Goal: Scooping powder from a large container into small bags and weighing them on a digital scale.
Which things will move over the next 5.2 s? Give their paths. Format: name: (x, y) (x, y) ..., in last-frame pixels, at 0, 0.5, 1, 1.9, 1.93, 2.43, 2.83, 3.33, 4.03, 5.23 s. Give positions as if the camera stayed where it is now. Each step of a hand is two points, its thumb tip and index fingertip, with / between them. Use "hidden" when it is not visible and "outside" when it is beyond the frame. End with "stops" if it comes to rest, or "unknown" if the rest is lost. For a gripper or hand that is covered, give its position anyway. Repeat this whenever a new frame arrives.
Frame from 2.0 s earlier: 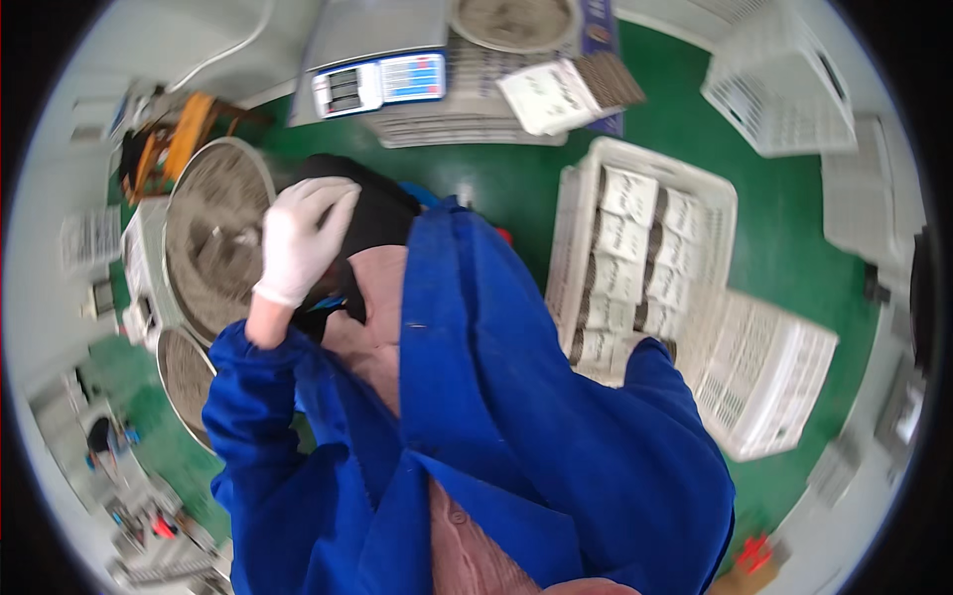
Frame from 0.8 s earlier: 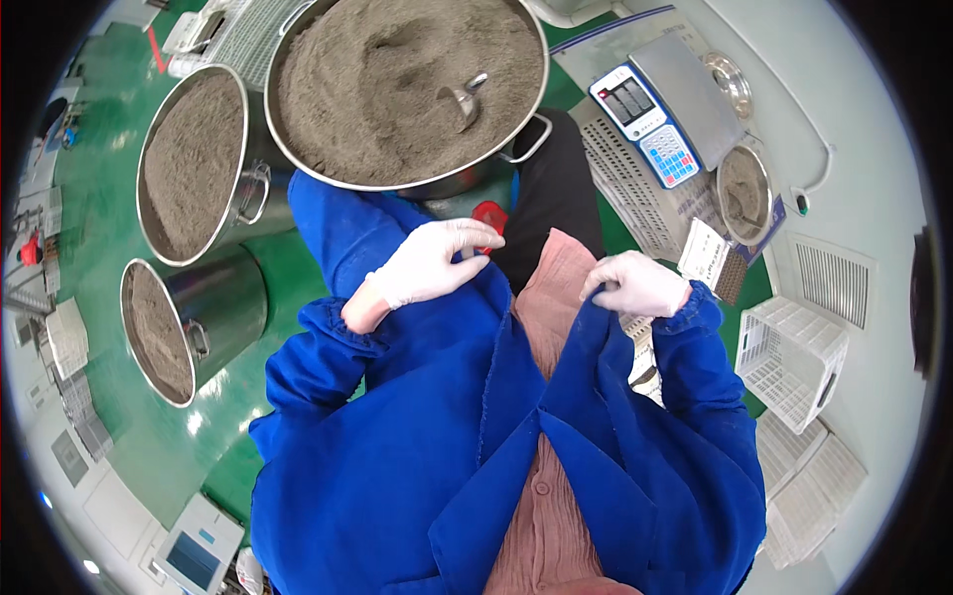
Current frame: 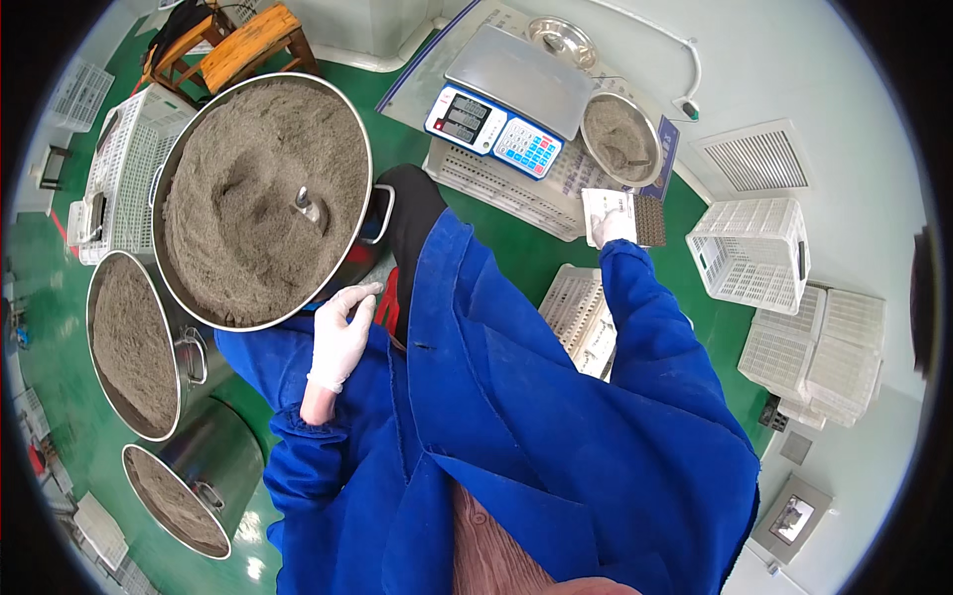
white and brown printed pouch: (621, 216) (600, 212) (479, 143) (435, 148) (446, 142) (414, 116) (408, 95) (359, 90) (247, 17) (396, 102)
left hand: (371, 301)/(377, 288) (396, 284)/(403, 273) (477, 253)/(465, 223) (445, 208)/(444, 218) (448, 202)/(445, 216) (455, 205)/(446, 196) (434, 208)/(431, 179) (381, 173)/(358, 160) (338, 108)/(288, 109) (400, 179)/(383, 165)
right hand: (592, 216)/(610, 214) (588, 207)/(595, 206) (508, 196)/(527, 207) (447, 187)/(467, 205) (451, 186)/(470, 206) (461, 132)/(460, 102) (478, 119)/(443, 78) (432, 74)/(387, 12) (323, 55)/(300, 38) (413, 125)/(383, 106)

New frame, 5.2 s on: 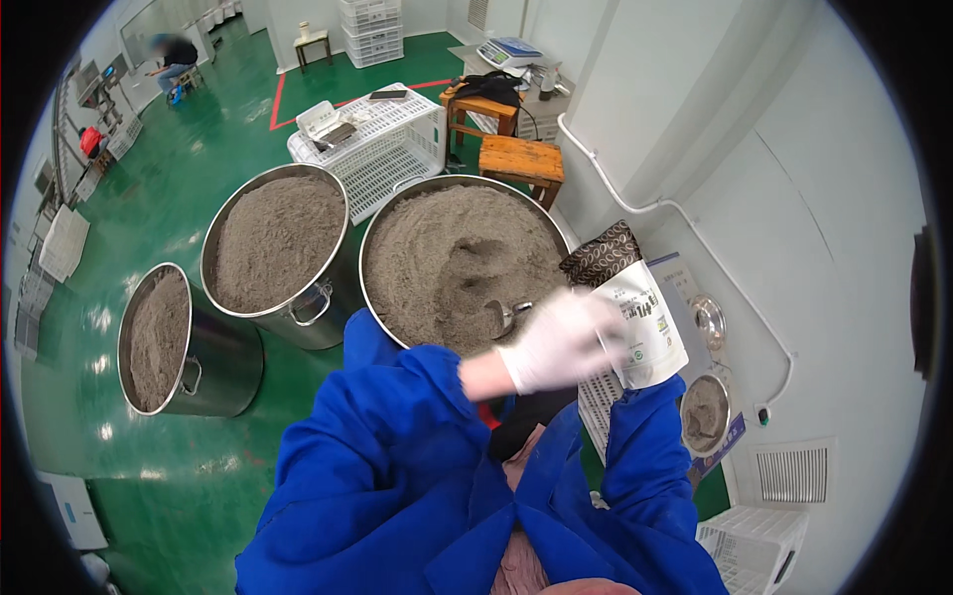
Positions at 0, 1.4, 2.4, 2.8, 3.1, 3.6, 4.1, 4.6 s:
white and brown printed pouch: (628, 305) (543, 290) (450, 336) (414, 314) (426, 292) (434, 282) (467, 276) (471, 271)
large metal scoop: (503, 315) (503, 315) (503, 315) (506, 308) (554, 261) (525, 266) (531, 207) (557, 202)
left hand: (620, 347)/(619, 334) (459, 247)/(465, 246) (431, 359)/(434, 350) (392, 322)/(396, 305) (402, 302)/(405, 298) (417, 287)/(423, 281) (470, 267)/(477, 264) (466, 265)/(476, 264)
right hand: (618, 322)/(610, 298) (599, 374)/(585, 338) (530, 295)/(535, 280) (528, 303)/(531, 298) (581, 260)/(590, 262) (556, 267)/(552, 268) (585, 184)/(577, 189) (596, 181)/(601, 181)

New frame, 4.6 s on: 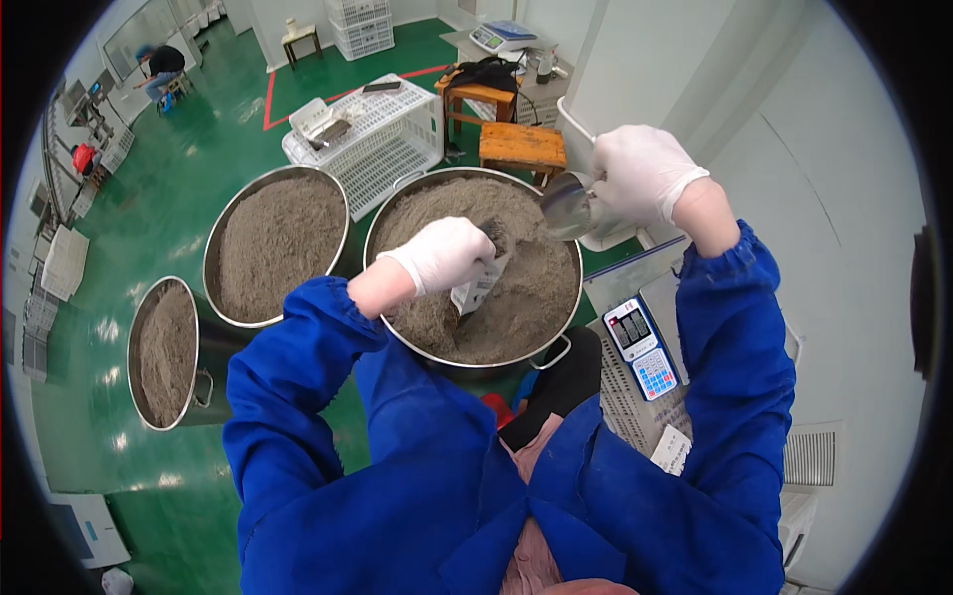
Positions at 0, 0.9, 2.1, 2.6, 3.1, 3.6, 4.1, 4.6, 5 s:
white and brown printed pouch: (481, 274) (465, 267) (501, 264) (531, 304) (704, 312) (718, 323) stops
large metal scoop: (567, 205) (544, 201) (516, 301) stops
small metal spoon: hidden hidden hidden hidden hidden hidden (718, 425) (701, 411) (715, 411)
left hand: (475, 268)/(485, 267) (458, 266)/(465, 261) (483, 283)/(489, 278) (515, 314)/(525, 307) (468, 295)/(468, 277) (455, 323)/(437, 291) (463, 321)/(442, 286) (446, 322)/(437, 289) (450, 322)/(446, 294)
right hand: (607, 182)/(612, 181) (603, 181)/(594, 185) (536, 248)/(522, 248) (553, 290)/(552, 289) (728, 298)/(726, 296) (731, 325)/(732, 327) (739, 433)/(741, 438) (705, 415)/(709, 413) (732, 412)/(730, 413)

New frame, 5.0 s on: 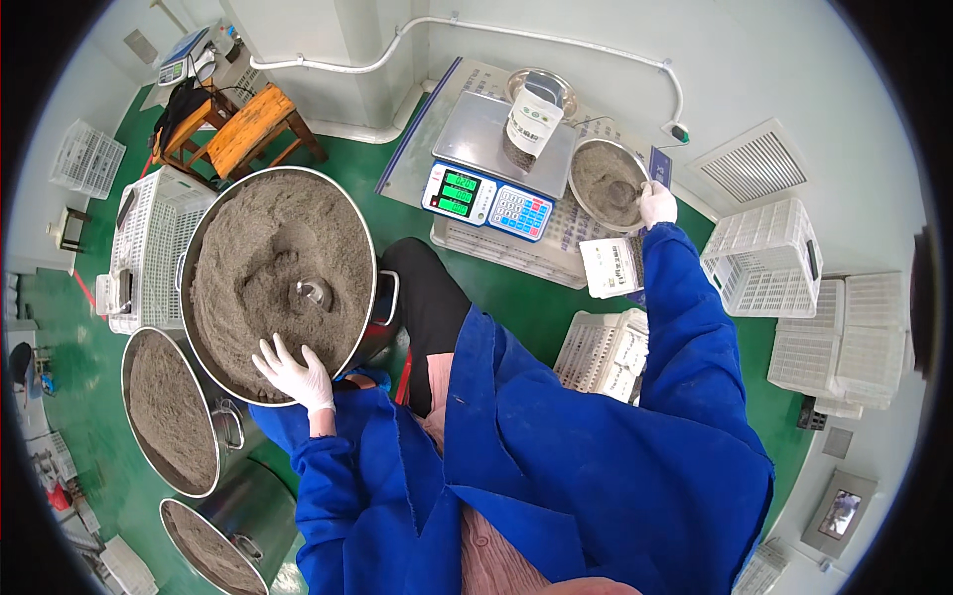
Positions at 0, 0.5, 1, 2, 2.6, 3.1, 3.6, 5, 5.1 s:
white and brown printed pouch: (532, 122) (532, 122) (532, 122) (532, 122) (533, 117) (592, 131) (453, 251) (458, 417) (458, 413)
small metal spoon: (625, 195) (622, 202) (622, 109) (622, 206) hidden hidden hidden (611, 206) (611, 206)
left hand: (301, 348)/(275, 334) (305, 346)/(284, 333) (313, 344)/(295, 330) (319, 342)/(297, 327) (315, 344)/(295, 331) (314, 346)/(291, 332) (395, 264)/(384, 234) (456, 330)/(449, 324) (445, 326)/(437, 324)
right hand: (645, 183)/(644, 184) (657, 208)/(646, 205) (680, 123)/(660, 118) (634, 194)/(637, 200) (534, 131)/(552, 135) (590, 146)/(605, 157) (524, 232)/(513, 219) (515, 306)/(519, 293) (528, 300)/(527, 287)

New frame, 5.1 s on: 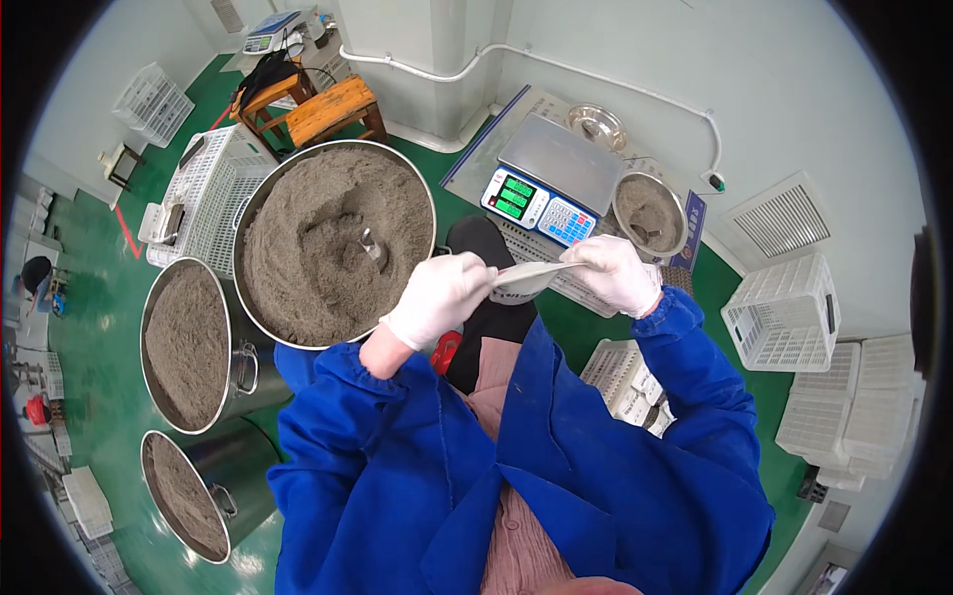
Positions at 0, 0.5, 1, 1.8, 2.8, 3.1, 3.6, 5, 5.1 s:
white and brown printed pouch: (524, 280) (520, 291) (515, 287) (527, 283) (689, 378) (645, 463) (618, 476) hidden hidden
white and brown printed pouch: (670, 278) (670, 278) (670, 278) (670, 278) (670, 278) (670, 278) (670, 278) (670, 289) (640, 268)
left hand: (494, 281)/(488, 279) (503, 298)/(508, 286) (503, 287)/(510, 278) (490, 274)/(495, 266) (518, 264)/(521, 261) (504, 275)/(508, 272) (488, 268)/(489, 263) (448, 310)/(453, 300) (446, 318)/(452, 310)
right hand: (567, 273)/(568, 262) (540, 294)/(535, 288) (539, 282)/(529, 275) (575, 285)/(583, 278) (719, 379)/(710, 376) (655, 438)/(665, 438) (599, 476)/(612, 469) (650, 298)/(658, 298) (634, 278)/(636, 285)

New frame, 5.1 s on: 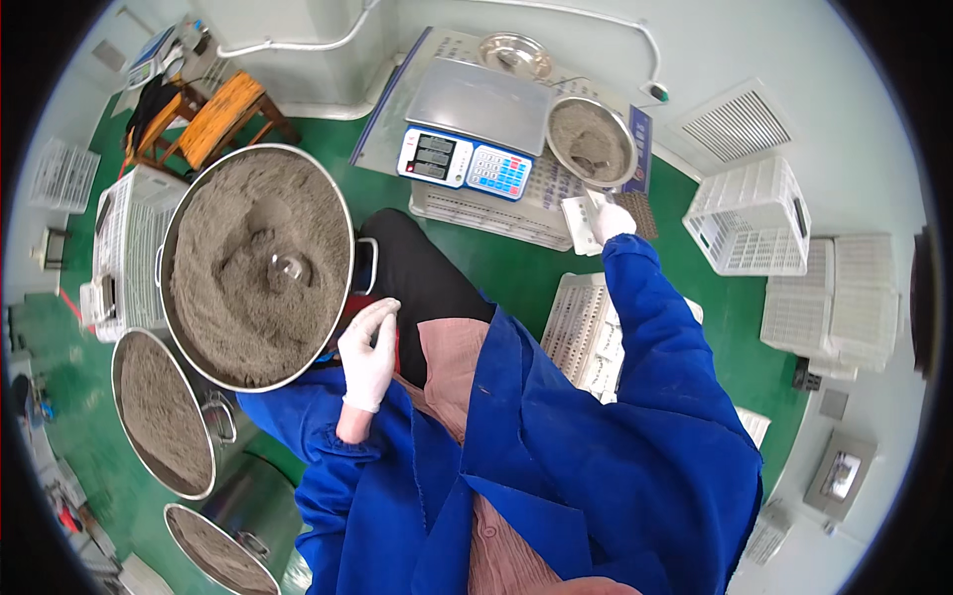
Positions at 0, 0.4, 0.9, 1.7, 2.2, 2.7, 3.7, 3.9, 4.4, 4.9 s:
white and brown printed pouch: (602, 220) (444, 263) (334, 317) (327, 261) (275, 310) (303, 241) (213, 181) (305, 201) (327, 306) (275, 424)
left hand: (391, 318)/(395, 307) (447, 297)/(453, 291) (428, 282)/(436, 274) (417, 238)/(411, 238) (390, 260)/(377, 251) (402, 203)/(396, 196) (368, 192)/(354, 203) (438, 238)/(424, 237) (493, 327)/(473, 338) (274, 330)/(279, 319)
right hand: (593, 212)/(597, 218) (441, 312)/(451, 307) (417, 266)/(435, 281) (419, 178)/(405, 164) (400, 157)/(365, 136) (397, 112)/(354, 67) (383, 138)/(358, 119) (403, 155)/(392, 115) (440, 216)/(415, 193) (434, 271)/(393, 244)

